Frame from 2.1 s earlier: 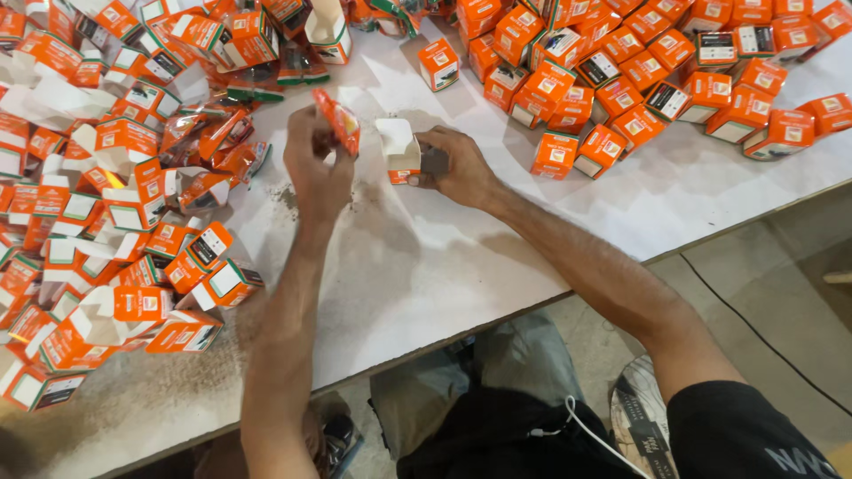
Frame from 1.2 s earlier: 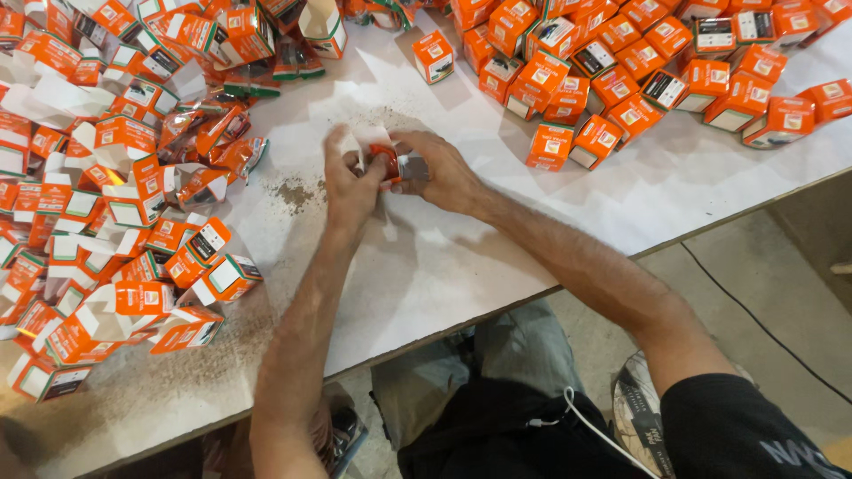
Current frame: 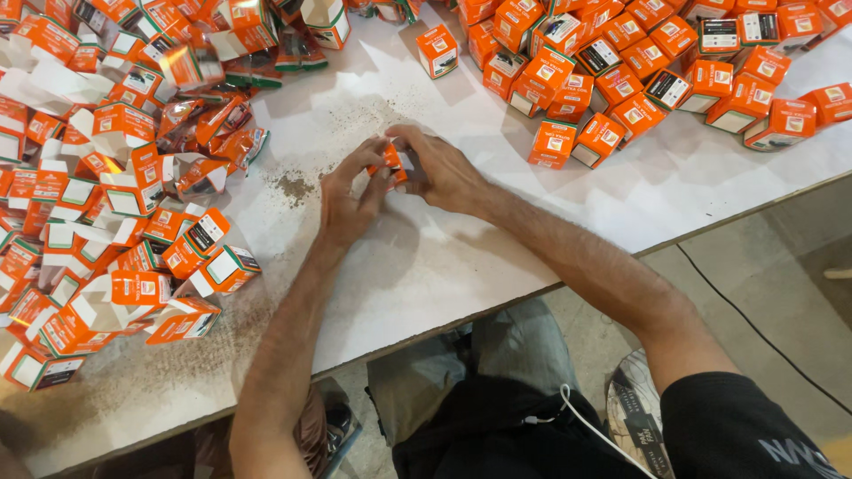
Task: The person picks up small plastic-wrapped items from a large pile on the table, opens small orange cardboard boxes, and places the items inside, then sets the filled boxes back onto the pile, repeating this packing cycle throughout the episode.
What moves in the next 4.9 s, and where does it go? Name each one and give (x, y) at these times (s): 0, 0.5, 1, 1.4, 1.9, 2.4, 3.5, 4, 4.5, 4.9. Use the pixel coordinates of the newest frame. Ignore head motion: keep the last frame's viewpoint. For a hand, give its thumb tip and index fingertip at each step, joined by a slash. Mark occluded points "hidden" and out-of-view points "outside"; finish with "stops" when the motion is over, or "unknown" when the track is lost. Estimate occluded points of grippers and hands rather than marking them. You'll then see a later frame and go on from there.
small orange cardboard box: (395, 161) (385, 151) (476, 34) stops
small orange cardboard box: (196, 243) (196, 243) (207, 273) (391, 181) (402, 164) (409, 161) (405, 178) (408, 180) (401, 198) hidden
small orange cardboard box: (226, 270) (226, 270) (226, 270) (226, 270) (226, 270) (226, 270) (226, 270) (226, 270) (226, 270) (199, 268)
orange plastic-wrapped item: hidden hidden hidden (215, 147) (354, 135) (405, 161) hidden hidden hidden hidden
left hand: (384, 171)/(384, 160) (378, 174)/(385, 160) (264, 195)/(264, 184) (271, 158)/(235, 129) (374, 156)/(360, 151) (410, 179)/(398, 153) (395, 160)/(396, 155) (402, 188)/(400, 178) (406, 213)/(400, 200) (282, 210)/(229, 190)
right hand: (398, 190)/(392, 134) (390, 173)/(383, 152) (378, 200)/(380, 121) (391, 204)/(388, 143) (405, 198)/(405, 150) (405, 196)/(400, 157) (403, 198)/(403, 166) (405, 202)/(414, 158) (416, 207)/(390, 166) (420, 154)/(444, 77)

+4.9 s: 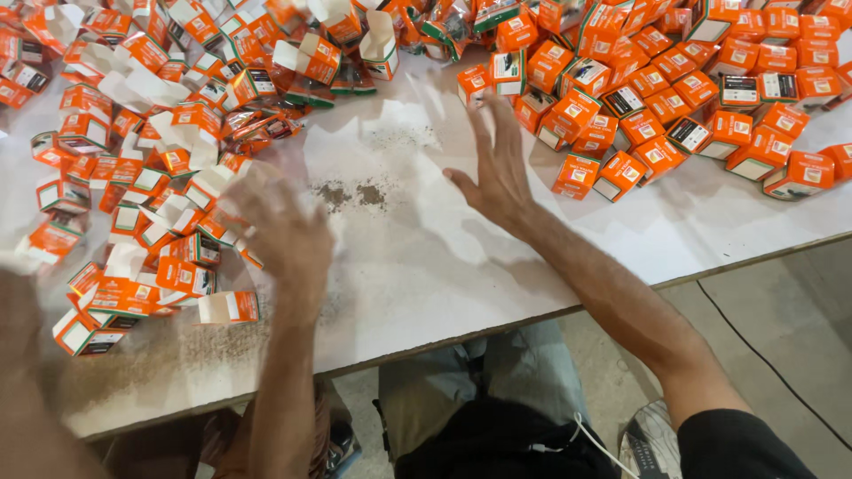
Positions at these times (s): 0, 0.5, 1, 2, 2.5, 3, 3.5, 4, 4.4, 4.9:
small orange cardboard box: (248, 247) (423, 173) (421, 182) (416, 183) (413, 182) (415, 188) (420, 188) (417, 192) (473, 55) (473, 55)
small orange cardboard box: (379, 48) (379, 48) (379, 48) (379, 48) (379, 48) (379, 48) (379, 48) (379, 48) (375, 39) (448, 118)
orange plastic-wrapped item: hidden hidden (303, 140) (417, 179) (411, 178) hidden hidden hidden hidden hidden
left hand: (321, 209)/(278, 187) (395, 189)/(409, 154) (338, 162)/(322, 142) (415, 184)/(415, 171) (417, 171)/(399, 154) (410, 175)/(417, 170) (417, 199)/(417, 184) (419, 218)/(419, 202) (367, 89)/(365, 46) (397, 73)/(398, 63)
right hand: (448, 170)/(476, 104) (422, 209)/(425, 158) (429, 200)/(421, 155) (428, 206)/(425, 165) (430, 199)/(429, 159) (442, 206)/(418, 173) (431, 205)/(433, 158) (423, 217)/(416, 166) (440, 154)/(442, 105) (439, 145)/(462, 98)

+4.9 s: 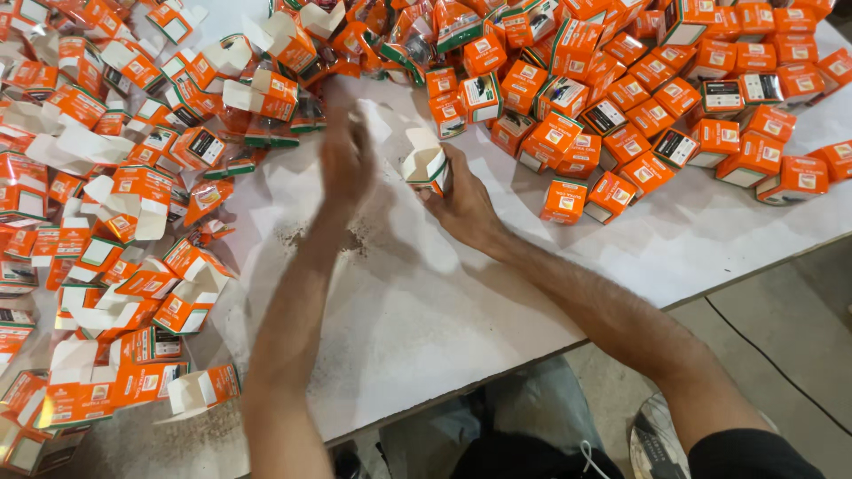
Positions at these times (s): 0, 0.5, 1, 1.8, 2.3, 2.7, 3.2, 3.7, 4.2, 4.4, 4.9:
small orange cardboard box: (426, 165) (409, 199) (417, 237) (406, 238) (395, 240) (408, 240) (414, 242) (425, 194) hidden hidden hidden
small orange cardboard box: (262, 94) (262, 94) (262, 94) (262, 94) (262, 94) (262, 94) (262, 94) (262, 94) (351, 149) (410, 200) (399, 217)
orange plastic-wrapped item: hidden (338, 170) (411, 235) (407, 241) hidden hidden hidden hidden hidden hidden hidden
orange plastic-wrapped item: hidden hidden hidden hidden hidden hidden hidden hidden (256, 136) (256, 136) (251, 153)
left hand: (364, 119)/(363, 108) (356, 169)/(327, 154) (418, 254)/(407, 246) (404, 237)/(393, 223) (393, 244)/(392, 237) (394, 236)/(393, 215) (410, 258)/(408, 249) (393, 261)/(390, 240) (350, 141)/(353, 130) (368, 167)/(377, 144) (317, 123)/(299, 101)
right hand: (419, 192)/(439, 141) (418, 228)/(418, 183) (420, 266)/(406, 228) (416, 269)/(409, 229) (420, 262)/(399, 234) (414, 269)/(409, 235) (415, 267)/(426, 230) (421, 216)/(428, 167) (417, 213)/(435, 152) (413, 213)/(419, 162) (406, 234)/(401, 183)

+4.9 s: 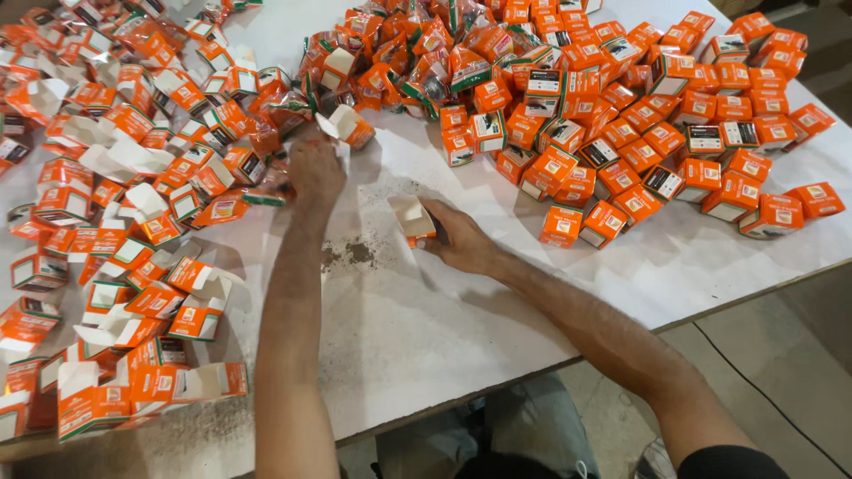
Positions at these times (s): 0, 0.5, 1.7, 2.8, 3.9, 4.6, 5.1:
small orange cardboard box: (415, 221) (430, 241) (415, 243) (419, 239) (463, 140) (492, 102) (492, 102)
small orange cardboard box: (347, 126) (347, 126) (347, 126) (347, 126) (347, 126) (403, 165) (449, 256)
orange plastic-wrapped item: (285, 166) (418, 241) hidden hidden hidden hidden hidden
orange plastic-wrapped item: (266, 189) (266, 189) (266, 189) (266, 189) (266, 189) (266, 189) (329, 234)
left hand: (343, 145)/(329, 125) (415, 247)/(408, 235) (413, 231)/(410, 221) (415, 240)/(417, 223) (386, 246)/(371, 219) (398, 181)/(392, 168) (323, 254)/(321, 204)
right hand: (417, 245)/(415, 199) (421, 268)/(418, 237) (426, 268)/(423, 215) (430, 262)/(424, 234) (449, 195)/(492, 139) (420, 229)/(442, 169) (422, 252)/(426, 212)

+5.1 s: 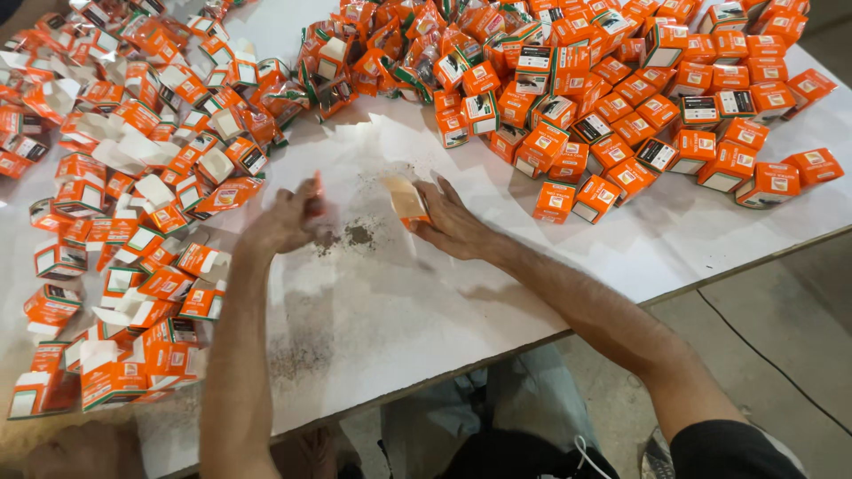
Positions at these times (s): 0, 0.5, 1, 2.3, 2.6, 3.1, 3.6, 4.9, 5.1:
small orange cardboard box: (407, 204) (412, 213) (413, 208) (407, 212) (398, 216) (412, 216) (420, 212) (456, 145) (456, 145)
orange plastic-wrapped item: (315, 204) (374, 204) (417, 214) hidden (401, 210) hidden hidden hidden hidden
bunch of plastic-wrapped items: (397, 51) (397, 51) (397, 51) (397, 51) (397, 51) (397, 51) (397, 51) (374, 26) (374, 42)
left hand: (319, 231)/(315, 183) (382, 212)/(373, 205) (421, 226)/(411, 197) (395, 203)/(397, 191) (381, 211)/(392, 214) (407, 217)/(407, 199) (416, 230)/(412, 219) outside (434, 27)/(422, 14)
right hand: (411, 224)/(413, 186) (418, 238)/(413, 205) (418, 237)/(415, 205) (414, 236)/(413, 191) (417, 234)/(413, 196) (413, 235)/(422, 186) (415, 235)/(419, 182) (454, 207)/(457, 162) (453, 206)/(452, 165)

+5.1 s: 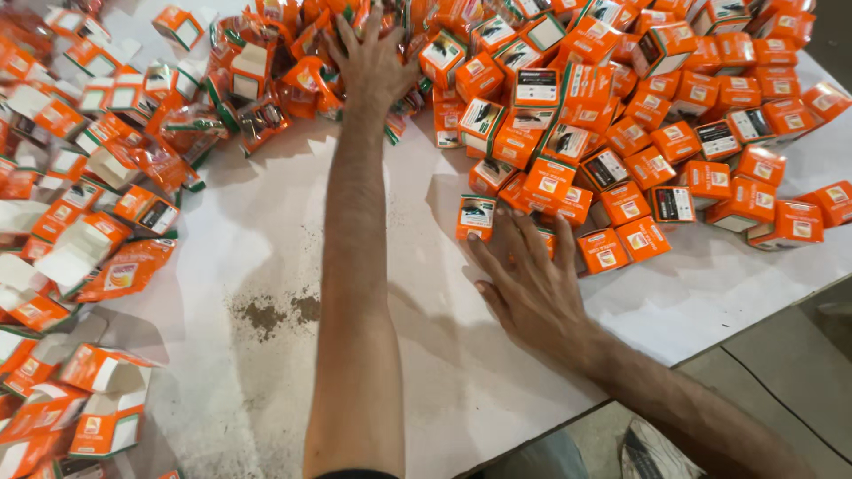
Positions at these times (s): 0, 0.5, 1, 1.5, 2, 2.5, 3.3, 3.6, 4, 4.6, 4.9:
small orange cardboard box: hidden hidden hidden hidden (336, 213) (336, 213) (427, 243) (402, 274) (390, 273) stops
orange plastic-wrapped item: hidden hidden hidden hidden (369, 169) (369, 169) (376, 168) (311, 239) (391, 279) (396, 280) (383, 274)
bunch of plastic-wrapped items: (353, 73) (270, 163) (247, 274) stops
bunch of open orange boxes: (67, 392) (67, 392) (67, 392) (184, 257) (291, 318) (226, 293) (143, 301) stops
left hand: (422, 35)/(403, 16) (316, 112)/(292, 97) outside (20, 133)/outside (184, 261)/(158, 237) (275, 319)/(230, 293) (383, 172)/(376, 139) (315, 250)/(286, 235) (395, 293)/(387, 270) (392, 285)/(381, 263) (391, 272)/(368, 246)
right hand: (478, 284)/(473, 235) (506, 274)/(496, 230) (506, 252)/(506, 200) (439, 303)/(413, 269) (447, 326)/(429, 282) (351, 275)/(317, 246) (423, 277)/(432, 255) (422, 291)/(398, 265) (413, 306)/(396, 252) (406, 310)/(391, 256) (406, 310)/(394, 249)

